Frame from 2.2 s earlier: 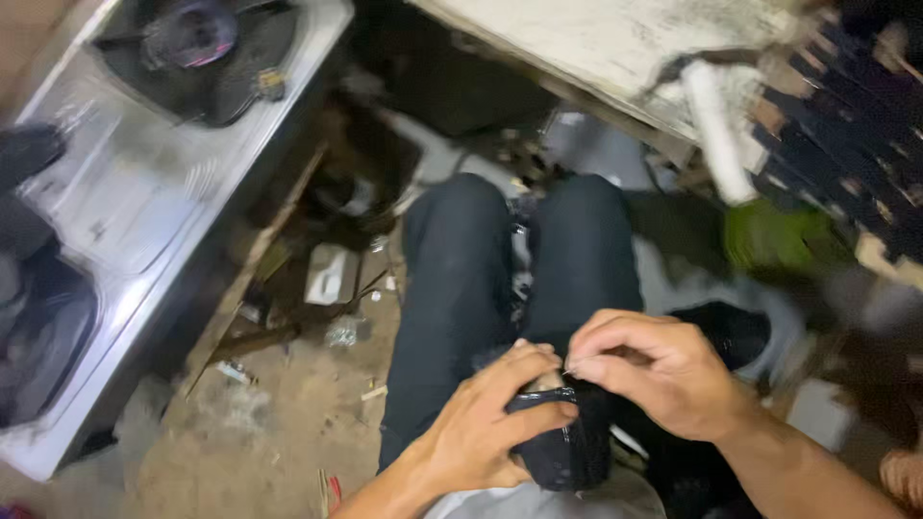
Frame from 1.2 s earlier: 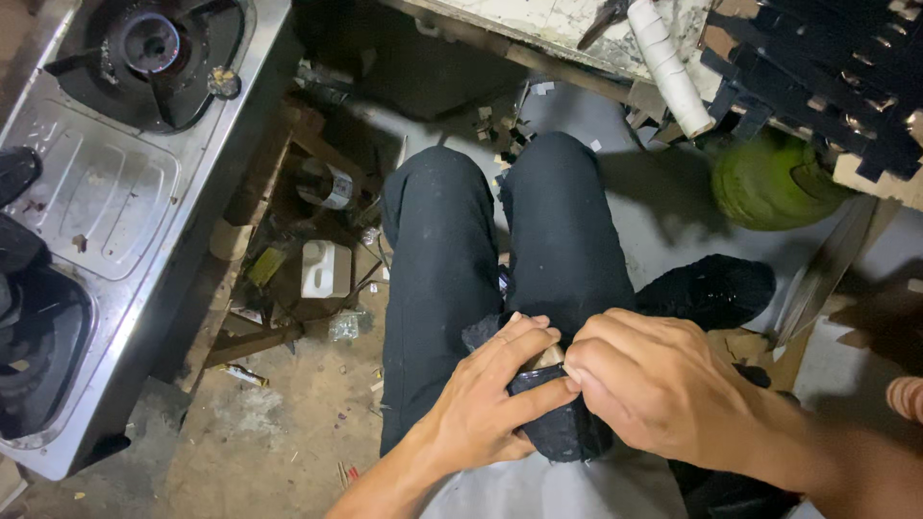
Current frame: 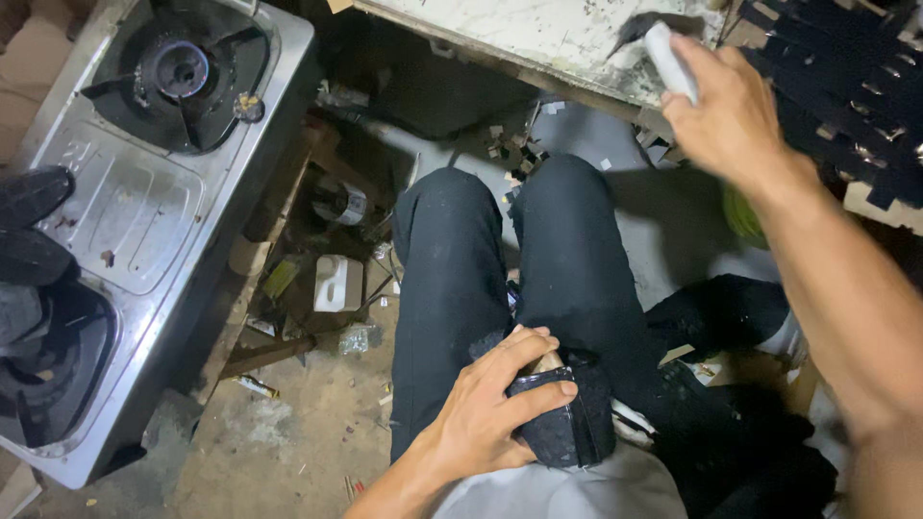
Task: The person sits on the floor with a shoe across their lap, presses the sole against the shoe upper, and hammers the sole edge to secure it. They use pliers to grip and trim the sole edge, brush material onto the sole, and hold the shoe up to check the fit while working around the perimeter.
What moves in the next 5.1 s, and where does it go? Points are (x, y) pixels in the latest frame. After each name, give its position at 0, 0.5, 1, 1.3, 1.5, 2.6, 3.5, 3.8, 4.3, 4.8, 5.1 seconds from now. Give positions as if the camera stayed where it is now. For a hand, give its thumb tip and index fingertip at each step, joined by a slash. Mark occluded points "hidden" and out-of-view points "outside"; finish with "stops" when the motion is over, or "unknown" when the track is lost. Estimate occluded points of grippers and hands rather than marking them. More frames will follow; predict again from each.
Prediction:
black shoe upper on wooden last: (560, 409) (562, 405) (562, 407) (559, 408) (554, 404) (528, 339) (538, 369) (551, 386) (556, 398) stops
hammer with white wrapped handle: (678, 72) (698, 417) (807, 446) (715, 364) (652, 333) (686, 72) stops
small metal nail: hidden hidden hidden hidden hidden hidden (528, 220) (565, 347) (560, 353) hidden hidden
left hand: (549, 441)/(565, 388) (552, 429)/(565, 377) (548, 430)/(567, 378) (553, 434)/(564, 382) (548, 430)/(556, 376) (531, 322)/(542, 314) (545, 404)/(543, 342) (547, 418)/(552, 359) (562, 437)/(566, 374) (557, 439)/(573, 377) (548, 433)/(568, 374)
right hand: (664, 88)/(677, 18) (716, 478)/(708, 420) (770, 470)/(766, 404) (709, 412)/(721, 365) (652, 370)/(653, 312) outside (545, 211)/(547, 208) (581, 342)/(582, 338) (575, 359)/(585, 349) (570, 364)/(577, 358) (608, 281)/(597, 241)

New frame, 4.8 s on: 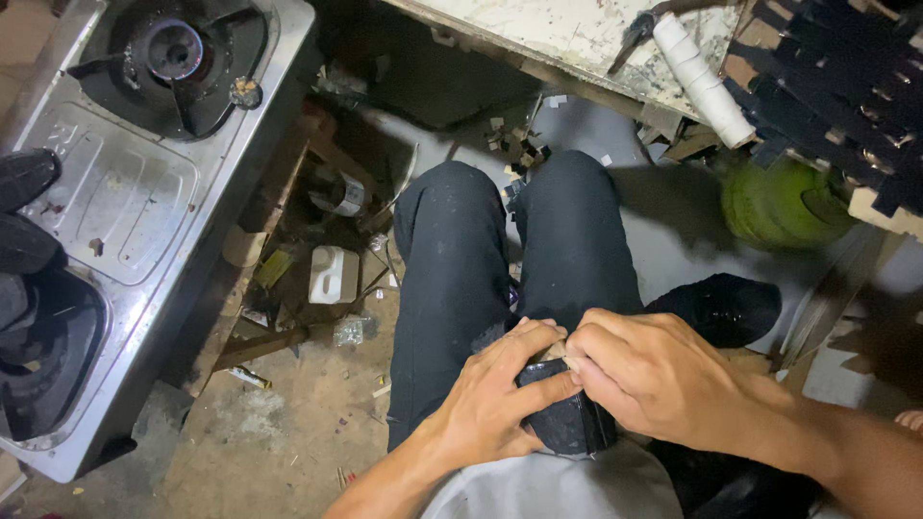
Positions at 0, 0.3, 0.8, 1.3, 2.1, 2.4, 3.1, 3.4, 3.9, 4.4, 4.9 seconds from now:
black shoe upper on wooden last: (560, 401) (560, 398) (559, 389) (565, 391) (563, 392) (564, 391) (527, 331) (505, 317) (528, 331) (533, 350) (546, 348)
hammer with white wrapped handle: (695, 69) (695, 69) (690, 67) (709, 399) (777, 449) (744, 420) (693, 96) (678, 41) (680, 74) stops
left hand: (559, 439)/(577, 378) (549, 433)/(573, 375) (542, 425)/(566, 368) (550, 425)/(570, 365) (544, 425)/(569, 364) (548, 422)/(570, 365) (526, 373)/(525, 304) (510, 323)/(491, 256) (518, 310)/(507, 232) (549, 358)/(547, 279) (559, 350)/(562, 271)
right hand: (576, 366)/(583, 360) (615, 283)/(605, 242) (686, 82)/(691, 37) (722, 461)/(730, 398) (736, 483)/(720, 404) (729, 477)/(714, 397) (691, 141)/(706, 72) (665, 71)/(670, 14) (576, 253)/(551, 232) (578, 329)/(567, 311) (591, 320)/(580, 297)

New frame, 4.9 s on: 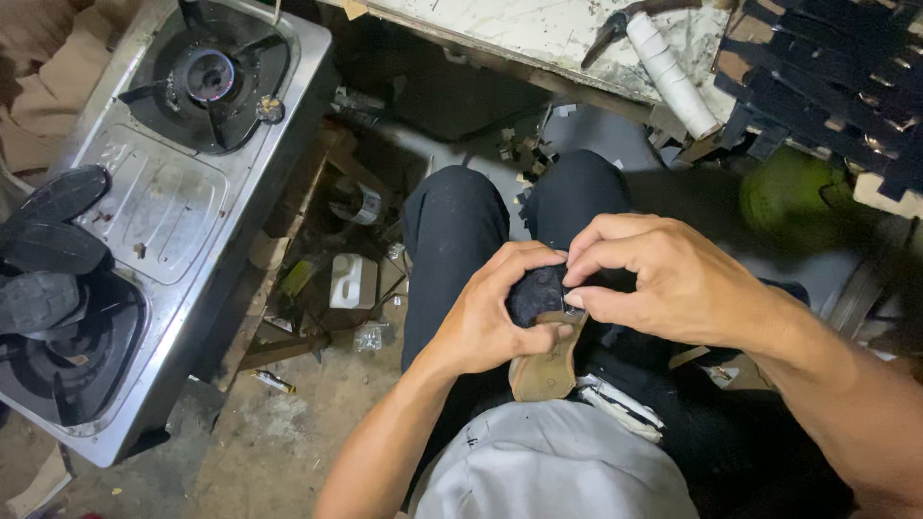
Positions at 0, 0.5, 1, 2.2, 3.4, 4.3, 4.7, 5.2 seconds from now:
black shoe upper on wooden last: (544, 332) (548, 331) (549, 333) (523, 282) (519, 296) (559, 262) (555, 270) (525, 300)
left hand: (558, 336)/(559, 259) (566, 336)/(567, 258) (565, 339)/(567, 267) (433, 266)/(427, 243) (412, 271)/(411, 272) (442, 296)/(447, 305) (512, 292)/(493, 219) (507, 245)/(512, 221)
right hand: (584, 301)/(574, 281) (596, 305)/(584, 286) (588, 320)/(578, 297) (608, 336)/(613, 302) (633, 335)/(629, 296) (514, 310)/(507, 275) (552, 307)/(565, 242) (521, 269)/(523, 251)

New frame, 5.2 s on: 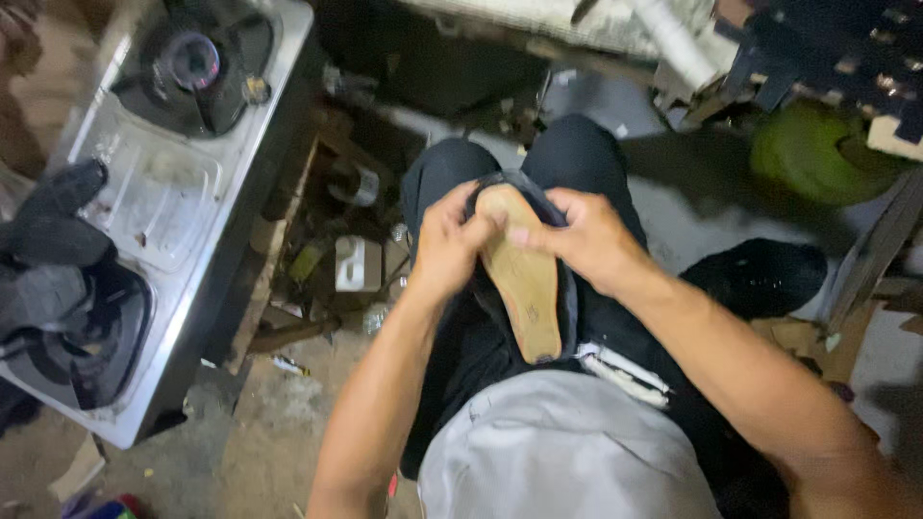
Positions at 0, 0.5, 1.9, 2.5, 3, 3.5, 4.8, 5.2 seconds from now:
black shoe upper on wooden last: (522, 271) (466, 203) (544, 283) (569, 295) (541, 287) (551, 294) (539, 292) (532, 283)
pliers with white wrapped handles: (623, 372) (593, 357) (621, 276) (649, 276) (581, 266) (601, 281) (568, 270) (593, 368)
left hand: (501, 216)/(505, 191) (405, 138)/(414, 140) (538, 249)/(538, 211) (562, 281)/(572, 235) (543, 252)/(548, 214) (561, 222)/(558, 228) (515, 244)/(527, 210) (510, 226)/(514, 213)
right hand: (516, 240)/(519, 222) (588, 359)/(596, 316) (601, 302)/(584, 303) (625, 292)/(652, 316) (572, 271)/(586, 280) (595, 293)/(615, 299) (570, 287)/(581, 293) (593, 379)/(597, 356)

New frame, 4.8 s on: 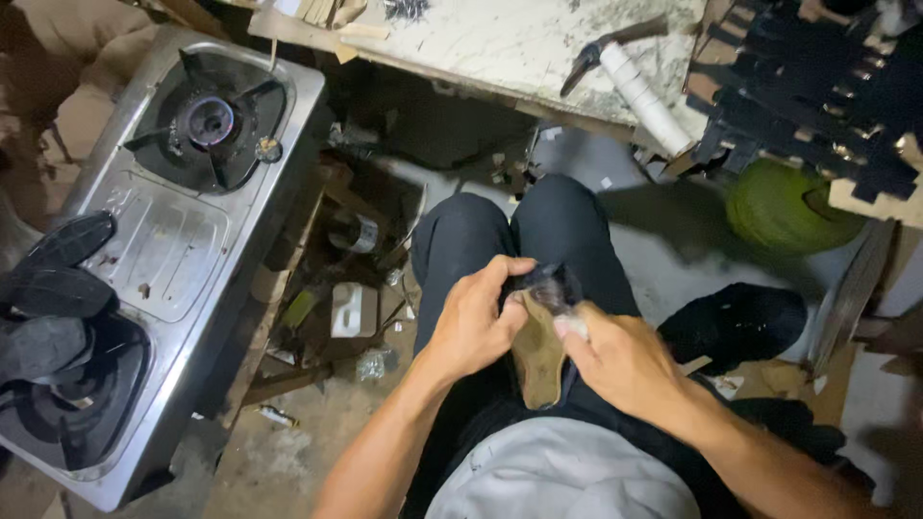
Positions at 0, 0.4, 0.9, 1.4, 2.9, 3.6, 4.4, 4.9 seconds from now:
black shoe upper on wooden last: (542, 340) (534, 332) (524, 323) (529, 320) (580, 337) (568, 343) (539, 334) (523, 317)
pliers with white wrapped handles: (571, 320) (597, 416) (594, 393) (594, 393) (650, 338) (624, 347) (601, 414) (604, 414)
left hand: (518, 294)/(528, 261) (513, 277)/(515, 264) (502, 289)/(505, 258) (505, 283)/(510, 257) (568, 319)/(580, 284) (550, 319)/(576, 290) (522, 280)/(531, 260) (501, 276)/(512, 253)
right hand: (572, 335)/(583, 341) (596, 427)/(599, 403) (535, 276)/(525, 253) (546, 256)/(545, 245) (633, 348)/(651, 368) (613, 360)/(619, 356) (590, 417)/(580, 383) (458, 77)/(429, 56)

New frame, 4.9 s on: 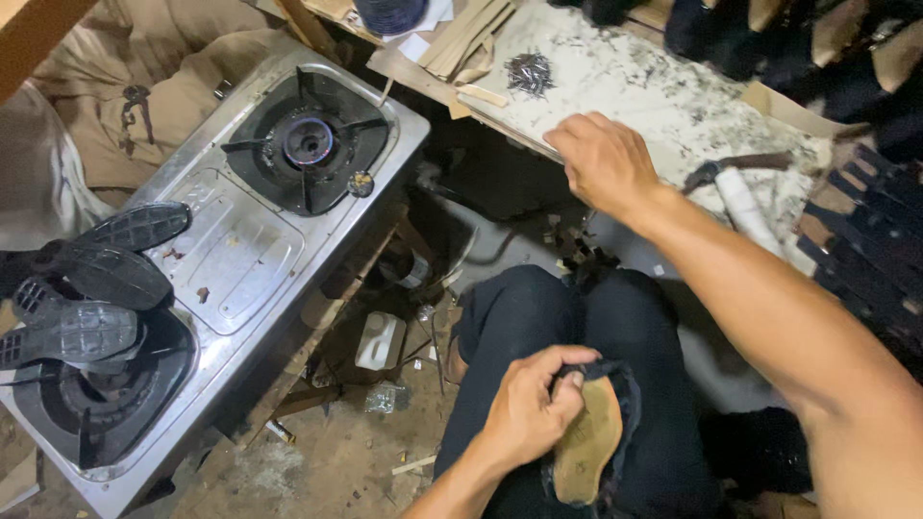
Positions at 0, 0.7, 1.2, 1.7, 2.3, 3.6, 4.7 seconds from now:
hammer with white wrapped handle: (747, 209) (747, 209) (747, 209) (747, 209) (741, 214) outside (759, 415)
left hand: (576, 378)/(591, 356) (574, 372)/(591, 346) (593, 387)/(608, 360) (595, 391)/(599, 384) (592, 381)/(590, 378) (594, 379)/(590, 374) (581, 392)/(582, 343)
right hand: (570, 163)/(548, 137) (544, 172)/(541, 165) (614, 406)/(617, 396) (611, 393)/(616, 384) (731, 237)/(757, 198) (643, 501)/(656, 464) (729, 444)/(766, 390)

